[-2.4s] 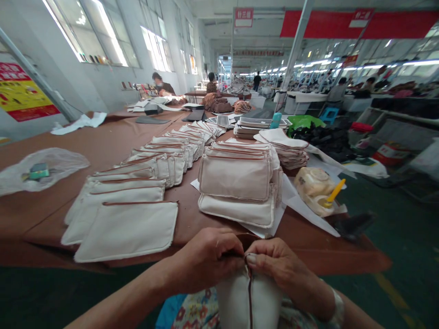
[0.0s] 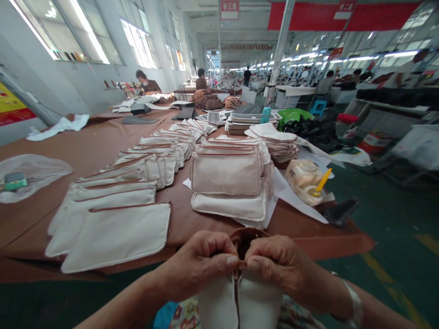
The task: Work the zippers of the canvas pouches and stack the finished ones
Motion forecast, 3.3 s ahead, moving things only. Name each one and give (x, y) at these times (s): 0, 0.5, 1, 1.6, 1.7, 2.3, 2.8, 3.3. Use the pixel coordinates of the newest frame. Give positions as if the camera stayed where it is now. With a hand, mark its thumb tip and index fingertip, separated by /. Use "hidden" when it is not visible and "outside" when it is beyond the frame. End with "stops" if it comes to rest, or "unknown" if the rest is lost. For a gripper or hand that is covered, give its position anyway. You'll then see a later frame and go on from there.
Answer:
cream canvas pouch with brown zipper: (239, 298) (240, 302) (239, 292) (236, 297) (238, 298) (236, 295) (217, 241) (264, 104)
left hand: (244, 264)/(234, 275) (246, 271)/(235, 270) (229, 257)/(235, 264) (242, 251)/(224, 266) (247, 262)/(225, 275) (242, 260)/(234, 264) unknown
right hand: (249, 262)/(252, 282) (245, 259)/(253, 276) (246, 254)/(254, 269) (246, 259)/(258, 272) (247, 260)/(259, 274) (244, 259)/(254, 273) (228, 269)/(216, 241) (308, 85)/(303, 88)

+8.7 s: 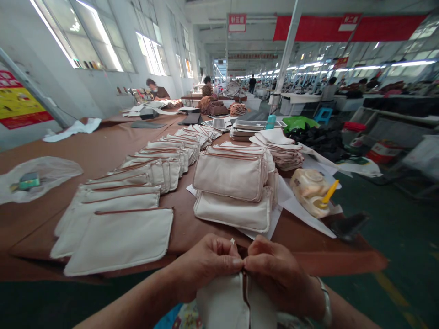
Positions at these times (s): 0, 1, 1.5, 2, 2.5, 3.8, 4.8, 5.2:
cream canvas pouch with brown zipper: (237, 302) (240, 300) (241, 294) (238, 267) (236, 246) (231, 286) (237, 288) (240, 291)
left hand: (247, 266)/(236, 273) (249, 271)/(239, 277) (249, 260)/(227, 272) unknown
right hand: (256, 272)/(244, 280) (253, 250)/(257, 272) (250, 257)/(255, 271) (265, 243)/(256, 248) (279, 245)/(280, 254) (241, 235)/(242, 251) (237, 252)/(240, 256) (240, 251)/(243, 256)

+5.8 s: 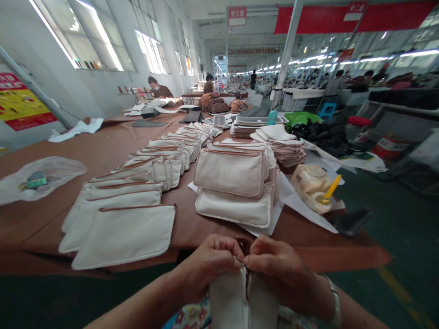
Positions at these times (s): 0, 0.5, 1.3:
left hand: (241, 268)/(244, 269) (250, 267)/(239, 276) (253, 280)/(245, 266)
right hand: (259, 269)/(246, 274) (268, 258)/(261, 270) (253, 262)/(260, 277)

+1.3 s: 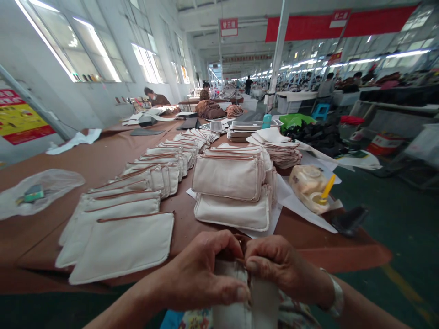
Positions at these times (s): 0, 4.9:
cream canvas pouch with brown zipper: (246, 300) (270, 143)

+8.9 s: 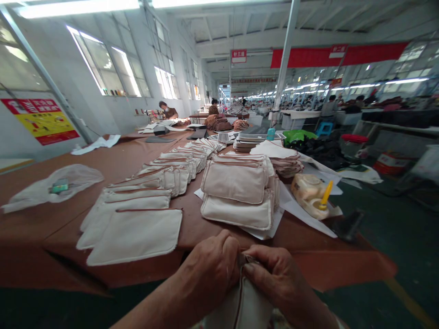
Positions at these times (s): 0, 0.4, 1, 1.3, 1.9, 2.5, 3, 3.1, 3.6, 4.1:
cream canvas pouch with brown zipper: (241, 303) (241, 296) (241, 294) (239, 295) (242, 296) (242, 306) (242, 323) (243, 328) (251, 328) (247, 325)
left hand: (231, 251)/(235, 260) (230, 241)/(230, 243) (240, 245)/(229, 258) (246, 248)/(230, 257) (250, 258)/(241, 266) (243, 271)/(232, 279) (254, 275)/(239, 290) (257, 286)/(239, 297) (254, 293)/(238, 296) (261, 291)/(243, 291)
right hand: (243, 272)/(235, 275) (253, 264)/(248, 271) (248, 267)/(243, 281) (245, 259)/(250, 267) (250, 257)/(252, 260) (246, 265)/(245, 266) (260, 288)/(252, 300) (264, 300)/(256, 313) (263, 271)/(266, 300) (262, 277)/(264, 299)

